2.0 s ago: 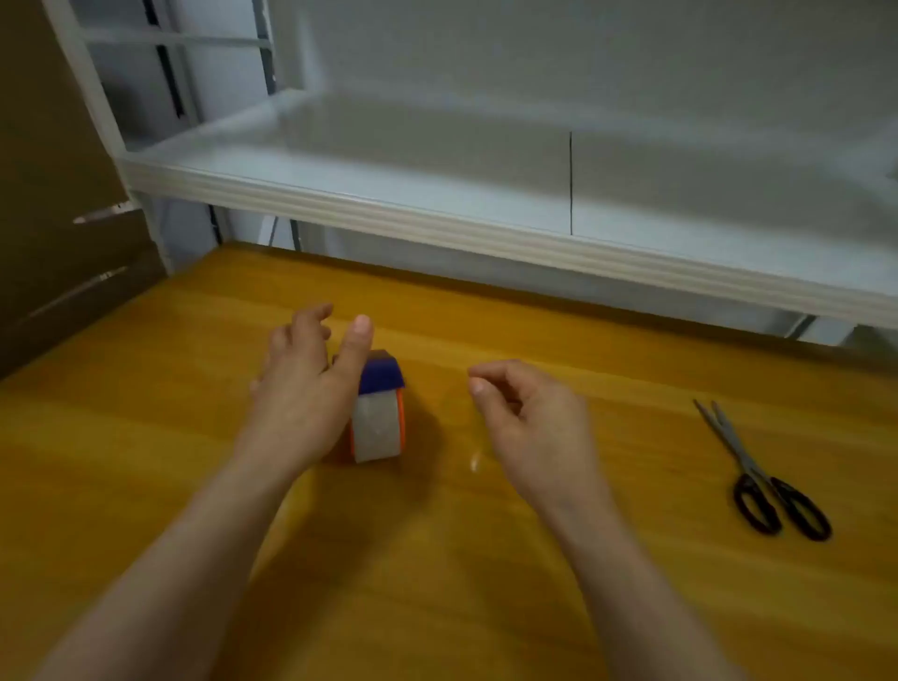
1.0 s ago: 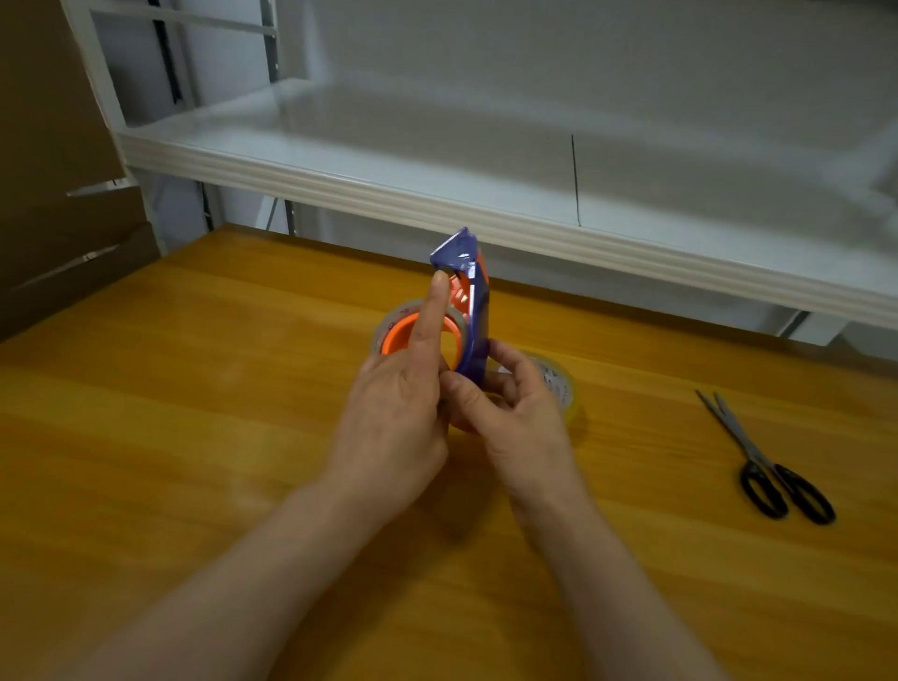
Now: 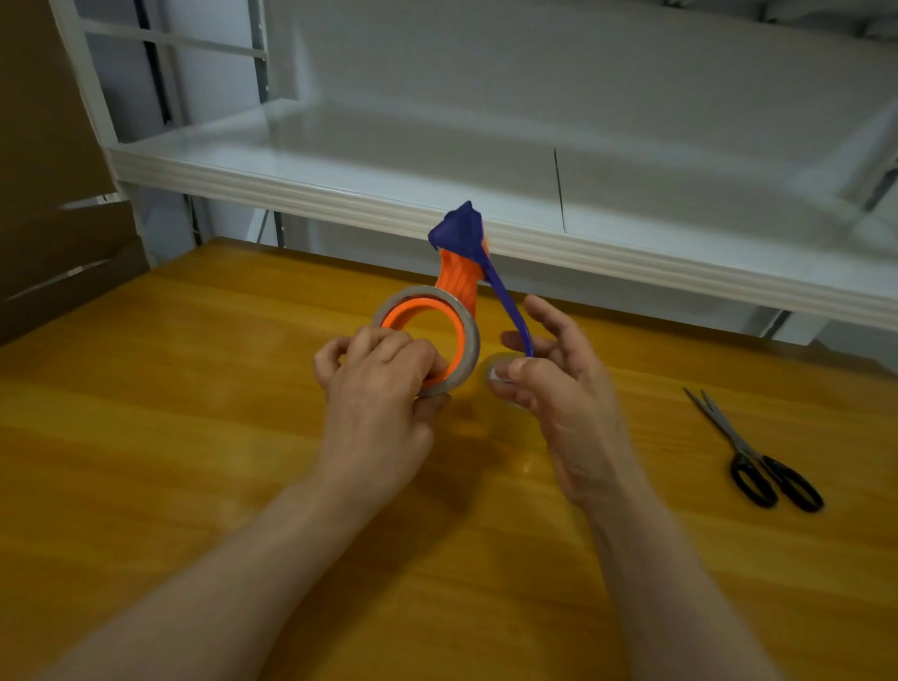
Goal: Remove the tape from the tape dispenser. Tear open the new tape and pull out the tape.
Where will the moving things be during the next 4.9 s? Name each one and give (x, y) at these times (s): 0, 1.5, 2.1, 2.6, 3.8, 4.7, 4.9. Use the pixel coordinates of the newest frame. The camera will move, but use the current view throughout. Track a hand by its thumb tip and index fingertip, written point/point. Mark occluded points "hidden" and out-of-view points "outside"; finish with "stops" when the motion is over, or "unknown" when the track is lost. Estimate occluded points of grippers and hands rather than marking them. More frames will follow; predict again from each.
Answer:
orange and blue tape dispenser: (457, 288) (516, 311) (534, 323) (513, 335) (460, 345) (404, 367) (394, 362)
thin whitish tape roll: (427, 341) (471, 350) (344, 329) (318, 340) (307, 346) stops
left hand: (438, 406)/(434, 386) (481, 414)/(478, 391) (364, 363)/(351, 319) (303, 368)/(323, 337) (475, 420)/(427, 293) (421, 416)/(383, 321) (408, 413)/(376, 324)
right hand: (498, 371)/(519, 300) (523, 359)/(497, 350) (545, 347)/(534, 343) (522, 355)/(512, 350) (516, 354)/(512, 362) (522, 363)/(528, 357) (553, 355)/(558, 348)

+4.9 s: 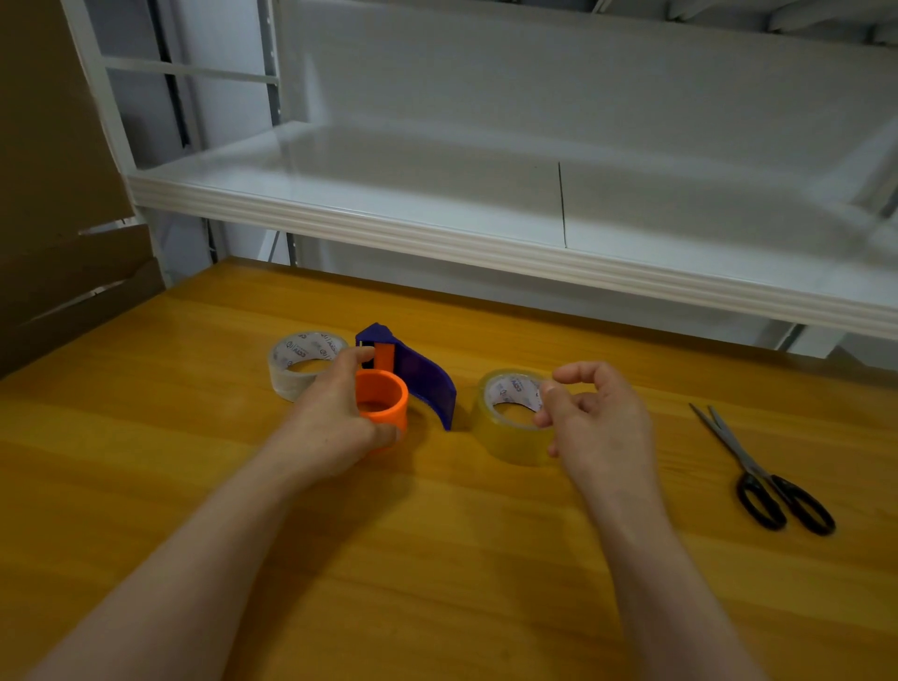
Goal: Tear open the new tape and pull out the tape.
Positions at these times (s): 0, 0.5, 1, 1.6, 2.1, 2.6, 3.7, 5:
orange and blue tape dispenser: (393, 381) (396, 378) (373, 376) stops
yellowish clear tape roll: (514, 414) (514, 414) (514, 414) (526, 410) (551, 394) (530, 411) (531, 411) (558, 406)
left hand: (405, 432)/(375, 343) (407, 413)/(403, 332) (483, 361)/(508, 351) (471, 388)/(491, 375) (515, 371)/(528, 395) (496, 365)/(522, 397) (500, 369)/(519, 393) (531, 407)/(534, 384)
right hand: (548, 374)/(553, 367) (541, 381)/(540, 380) (550, 375)/(544, 378) (509, 433)/(510, 404) (556, 377)/(543, 394) (523, 390)/(514, 402) (524, 405)/(508, 397) (537, 399)/(521, 381)

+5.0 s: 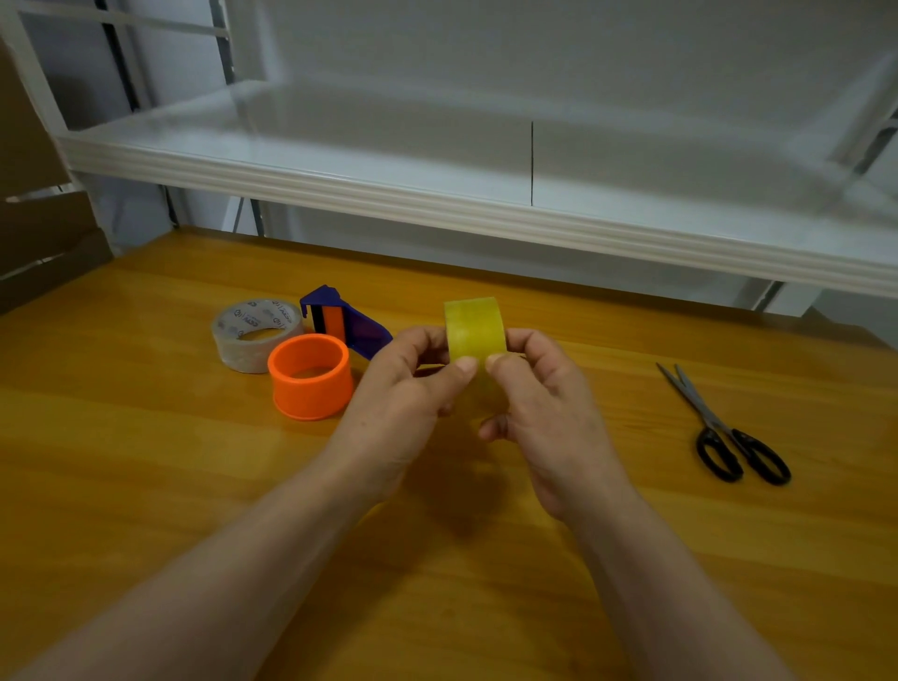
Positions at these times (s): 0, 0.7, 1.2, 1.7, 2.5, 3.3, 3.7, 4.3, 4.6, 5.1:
yellowish clear tape roll: (477, 351) (483, 349) (464, 359) (483, 354) (464, 356) (465, 363) (471, 359) (463, 358) (470, 354) (461, 362)
left hand: (476, 363)/(482, 340) (492, 384)/(484, 346) (453, 341)/(464, 341) (490, 385)/(491, 353) (464, 352)/(475, 342) (449, 341)/(464, 351) (476, 372)/(486, 352) (462, 344)/(470, 348) (469, 363)/(479, 346) (438, 320)/(465, 350)
right hand: (486, 356)/(469, 339) (494, 357)/(479, 333) (475, 359)/(462, 350) (502, 352)/(481, 338) (472, 371)/(455, 339) (478, 367)/(460, 333) (490, 362)/(465, 333) (479, 370)/(455, 333) (482, 365)/(463, 325) (476, 370)/(452, 332)

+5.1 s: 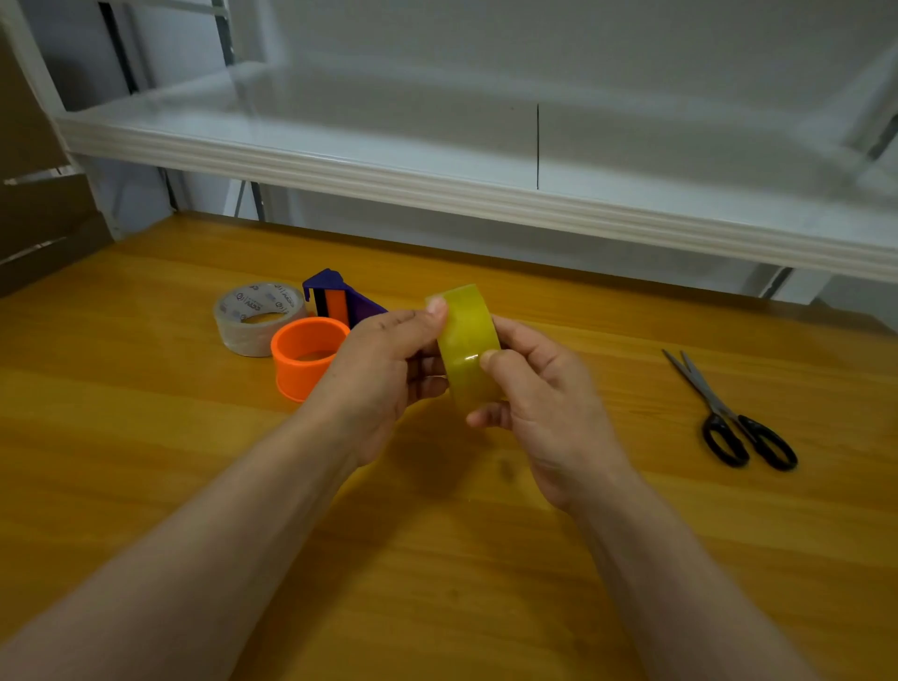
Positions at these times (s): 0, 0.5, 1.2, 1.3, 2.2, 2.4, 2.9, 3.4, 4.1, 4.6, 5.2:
yellowish clear tape roll: (467, 344) (468, 336) (463, 354) (464, 357) (487, 343) (488, 340) (491, 341) (494, 338) (489, 341) (479, 345) (472, 362)
left hand: (444, 302)/(471, 332) (457, 324)/(464, 335) (438, 316)/(456, 333) (441, 314)/(458, 335) (481, 358)/(490, 346) (475, 350)/(484, 343) (492, 357)/(494, 346) (498, 360)/(496, 348) (494, 361)/(493, 357) (466, 333)/(482, 334) (470, 336)/(466, 303)
right hand: (482, 352)/(458, 314) (486, 353)/(463, 307) (478, 358)/(451, 317) (477, 357)/(451, 327) (503, 344)/(483, 340) (508, 342)/(481, 334) (517, 336)/(489, 342) (525, 335)/(494, 341) (512, 318)/(489, 344) (485, 349)/(470, 335) (476, 367)/(465, 352)

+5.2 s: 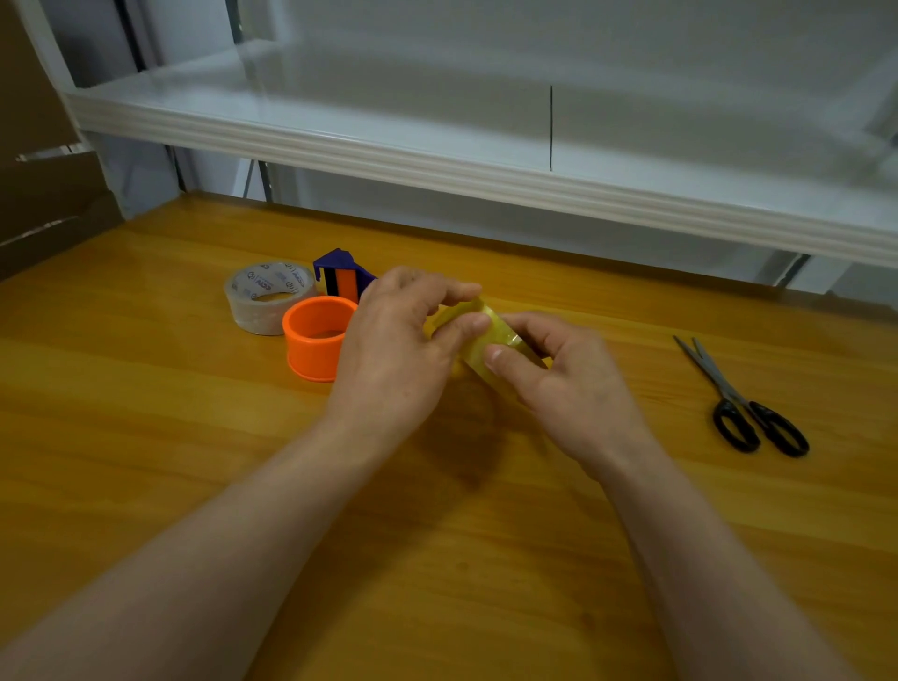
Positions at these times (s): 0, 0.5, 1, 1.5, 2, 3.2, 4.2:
yellowish clear tape roll: (484, 341) (488, 338) (490, 334) (488, 344) (518, 316) (494, 324) (499, 327)
left hand: (483, 315)/(479, 281) (483, 313)/(482, 296) (471, 304)/(473, 305) (463, 310)/(475, 305) (515, 318)/(474, 272) (509, 344)/(495, 276) (526, 336)/(518, 287)
right hand: (488, 346)/(477, 331) (485, 347)/(477, 322) (483, 346)/(477, 322) (484, 333)/(480, 289) (531, 312)/(535, 273) (524, 310)/(523, 312) (534, 309)/(530, 307)

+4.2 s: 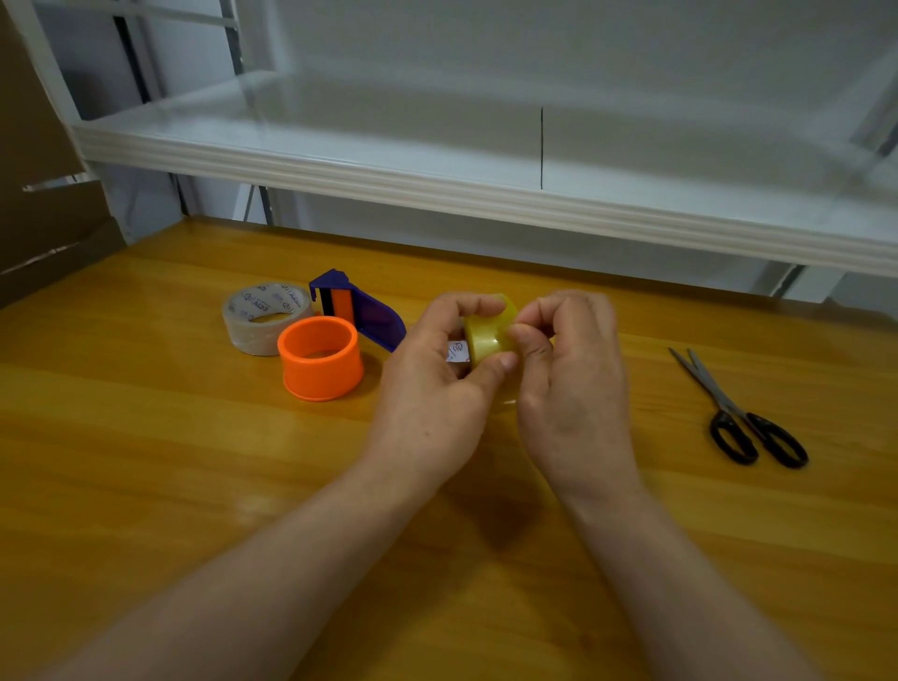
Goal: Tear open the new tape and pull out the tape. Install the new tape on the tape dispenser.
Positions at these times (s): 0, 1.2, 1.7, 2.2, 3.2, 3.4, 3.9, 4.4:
orange and blue tape dispenser: (337, 324) (337, 324) (337, 324) (337, 324) (337, 324) (332, 347) (385, 323) (500, 254)
yellowish clear tape roll: (490, 344) (484, 350) (489, 370) (493, 374) (298, 287) (298, 287) (325, 295) (372, 320)
left hand: (516, 353)/(506, 304) (520, 364)/(499, 305) (513, 358)/(495, 313) (510, 347)/(497, 322) (279, 230)/(261, 227) (281, 233)/(265, 230) (313, 241)/(299, 236) (363, 260)/(347, 264)
right hand: (524, 325)/(520, 324) (513, 335)/(509, 339) (521, 327)/(515, 331) (529, 319)/(521, 321) (361, 302)/(381, 306) (370, 329)/(377, 333) (439, 340)/(436, 335) (498, 321)/(537, 289)

